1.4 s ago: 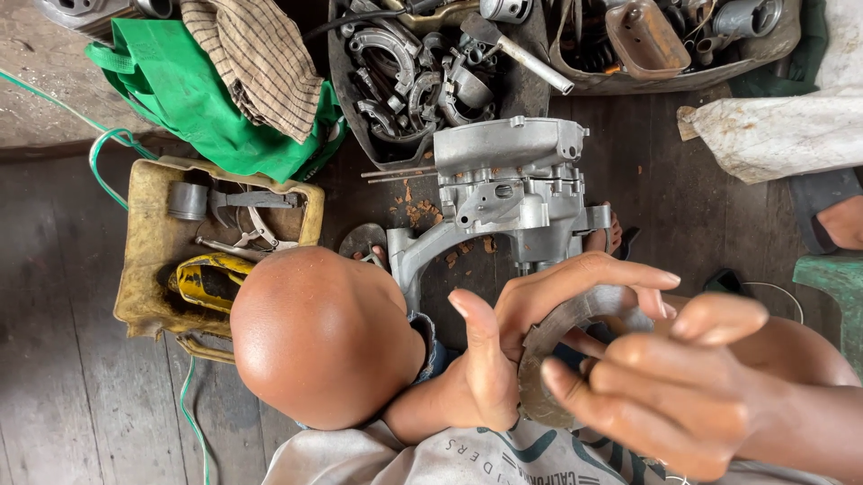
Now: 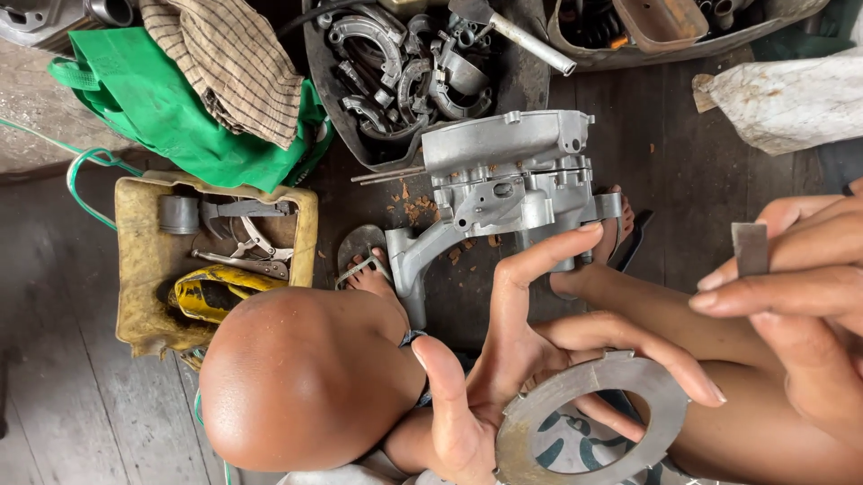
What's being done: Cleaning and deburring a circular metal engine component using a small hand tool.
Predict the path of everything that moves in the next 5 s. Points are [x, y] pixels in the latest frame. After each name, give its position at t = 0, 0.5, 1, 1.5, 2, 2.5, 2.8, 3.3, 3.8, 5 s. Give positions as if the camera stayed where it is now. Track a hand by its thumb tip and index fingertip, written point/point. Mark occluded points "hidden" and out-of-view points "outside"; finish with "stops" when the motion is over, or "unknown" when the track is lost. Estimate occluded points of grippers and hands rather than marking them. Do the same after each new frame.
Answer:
metal clutch plate ring with tabs: [591, 422] [629, 397] [662, 361] [651, 347] [641, 372] [635, 369] [634, 352] [608, 326] [586, 334] [623, 359]
small flat metal blade: [751, 253] [648, 271] [651, 189] [786, 117] [722, 195] [768, 364] outside [604, 411] [754, 385] [578, 359]
left hand: [408, 341]/[603, 225] [513, 319]/[654, 269] [633, 389]/[649, 228] [634, 365]/[650, 240] [603, 380]/[617, 255] [584, 382]/[595, 273] [536, 369]/[571, 253] [525, 332]/[521, 231] [559, 388]/[521, 257] [556, 389]/[568, 275]
right hand: [746, 302]/[645, 275] [643, 351]/[669, 328] [590, 365]/[659, 250] [652, 276]/[783, 181] [767, 264]/[736, 252] [743, 362]/[739, 340] [628, 416]/[620, 423] [618, 336]/[614, 360] [758, 388]/[730, 339] [646, 373]/[598, 371]

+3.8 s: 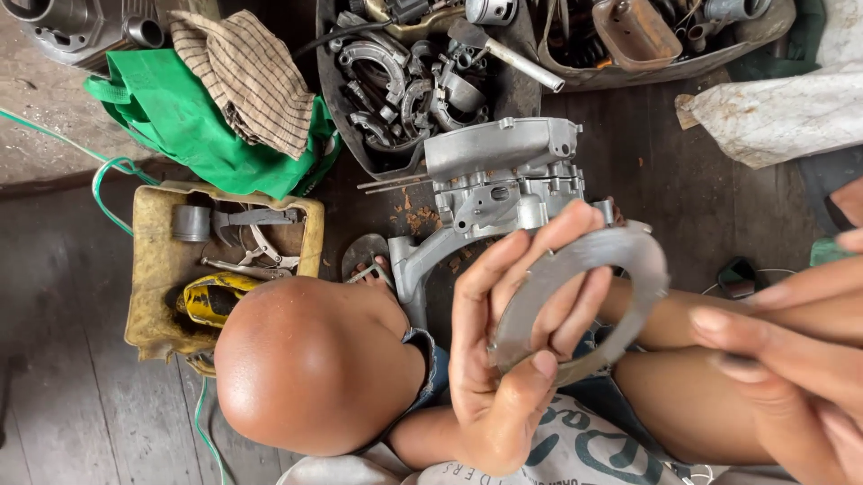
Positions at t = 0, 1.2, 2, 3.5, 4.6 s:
metal clutch plate ring with tabs: [578, 304] [610, 321] stops
small flat metal blade: [738, 364] [574, 342] [584, 335] [588, 325] [573, 343]
left hand: [555, 356]/[519, 237] [551, 351]/[561, 251] [550, 351]/[557, 254] [547, 351]/[543, 257] [552, 355]/[545, 256]
right hand: [742, 366]/[714, 322] [637, 353]/[593, 352] [614, 349]/[600, 343] [608, 346]/[606, 347] [600, 349]/[598, 360]

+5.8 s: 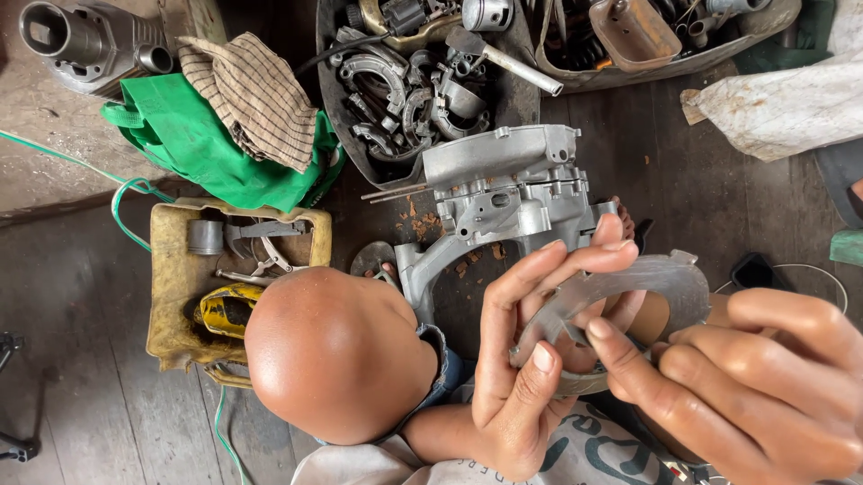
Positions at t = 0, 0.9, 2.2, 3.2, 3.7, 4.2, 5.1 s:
metal clutch plate ring with tabs: [610, 321] [612, 322] [607, 320] [606, 319] [587, 299] [597, 324] [598, 320]
small flat metal blade: [577, 334] [565, 349] [564, 348] [566, 339] [619, 313] [543, 325] [571, 316]
left hand: [556, 345]/[558, 251] [557, 343]/[560, 250] [555, 344]/[555, 251] [551, 339]/[548, 247] [488, 303]/[547, 244] [473, 319]/[578, 279] [502, 312]/[562, 261]
right hand: [622, 332]/[598, 345] [605, 341]/[595, 367] [603, 340]/[598, 358] [614, 346]/[604, 353] [647, 325]/[637, 315] [570, 325]/[597, 360] [609, 324]/[603, 331]

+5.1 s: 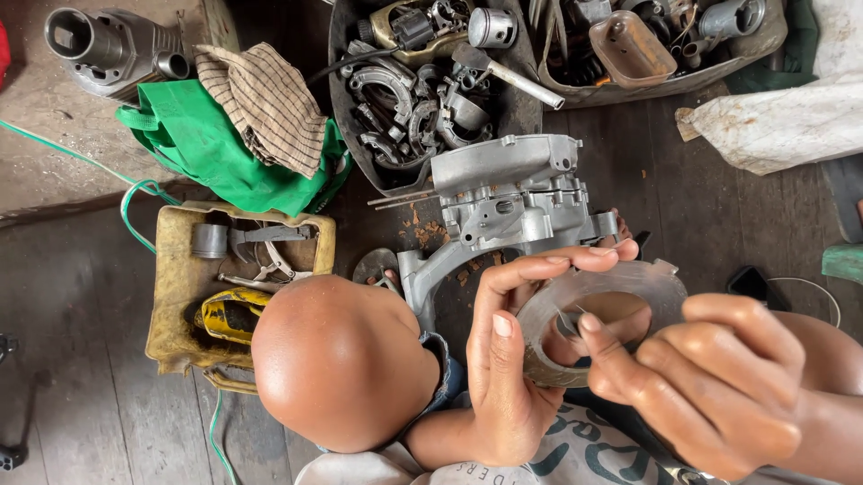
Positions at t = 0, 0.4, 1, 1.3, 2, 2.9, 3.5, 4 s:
metal clutch plate ring with tabs: [599, 323] [601, 326] [590, 325] [581, 328] [584, 344] [564, 349] [554, 347] [555, 347]
small flat metal blade: [572, 323] [595, 288] [570, 310] [559, 318] [632, 319] [646, 361] stops
left hand: [505, 315]/[563, 266] [508, 325]/[562, 274] [577, 344]/[544, 294] [564, 343]/[526, 302] [580, 345]/[544, 314] [594, 365]/[549, 341] [592, 362]/[540, 335] [591, 370]/[542, 332]
right hand: [608, 331]/[602, 338] [608, 311]/[617, 328] [618, 318]/[596, 329] [614, 340]/[577, 323] [673, 349]/[620, 321] [665, 372]/[645, 354] [691, 394]/[654, 337] [695, 395]/[695, 328]

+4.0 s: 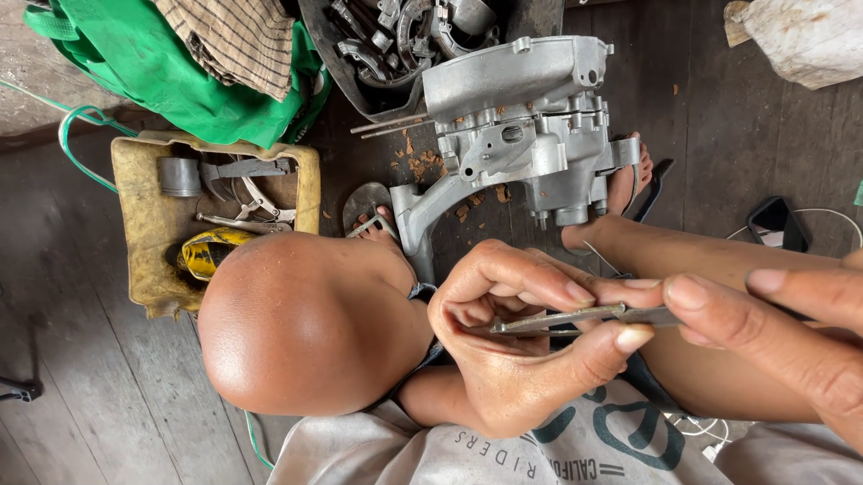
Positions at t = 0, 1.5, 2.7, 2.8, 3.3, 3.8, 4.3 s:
metal clutch plate ring with tabs: [577, 319] [583, 309] [566, 333] [565, 335] [565, 329] [570, 316] [563, 324]
small flat metal blade: [666, 314] [665, 303] [665, 340] [665, 341] [660, 330] [663, 309] [655, 319]
left hand: [622, 347]/[562, 301] [613, 335]/[557, 287] [610, 358]/[540, 313] [608, 358]/[539, 315] [612, 349]/[541, 312] [606, 333]/[543, 302] [603, 342]/[533, 307]
right hand: [720, 350]/[728, 276] [751, 358]/[710, 289] [722, 377]/[693, 320] [724, 368]/[694, 323] [718, 353]/[690, 314] [725, 341]/[692, 287] [716, 348]/[686, 311]

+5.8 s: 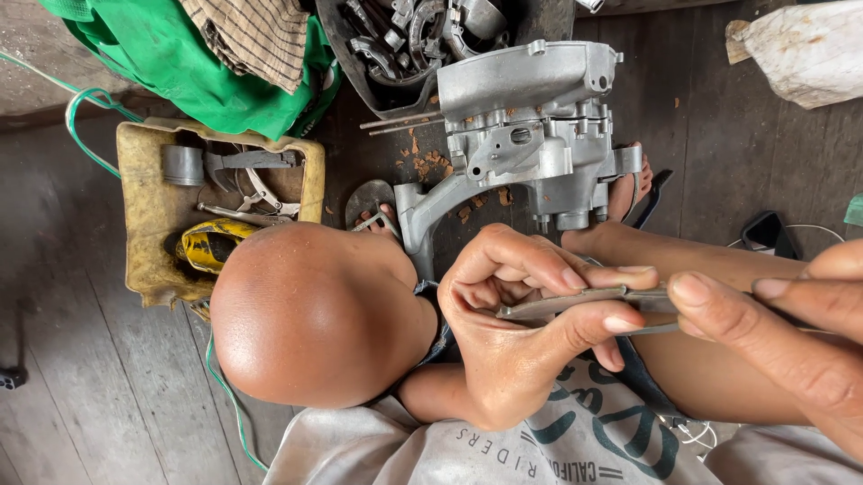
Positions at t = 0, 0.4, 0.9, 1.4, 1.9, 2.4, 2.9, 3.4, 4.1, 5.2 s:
metal clutch plate ring with tabs: [588, 306] [590, 302] [592, 301] [593, 300] [582, 290] [583, 226] [593, 236] [611, 248] [677, 223] [675, 208]
small flat metal blade: [666, 299] [658, 289] [663, 280] [658, 274] [640, 258] [627, 177] [715, 151] [720, 165] [830, 205] hidden
left hand: [612, 322]/[555, 285] [610, 310]/[551, 279] [608, 306]/[550, 269] [607, 304]/[550, 267] [591, 284]/[538, 250] [585, 208]/[550, 175] [566, 214]/[537, 185] [582, 217]/[555, 188] [692, 279]/[668, 163] [653, 268]/[698, 176]
right hand: [720, 329]/[703, 281] [714, 315]/[690, 283] [719, 310]/[687, 256] [704, 301]/[685, 263] [668, 285]/[646, 259] [648, 170]/[650, 161] [719, 172]/[739, 132] [756, 211]/[685, 216] [767, 219]/[767, 239] [830, 216]/[667, 244]

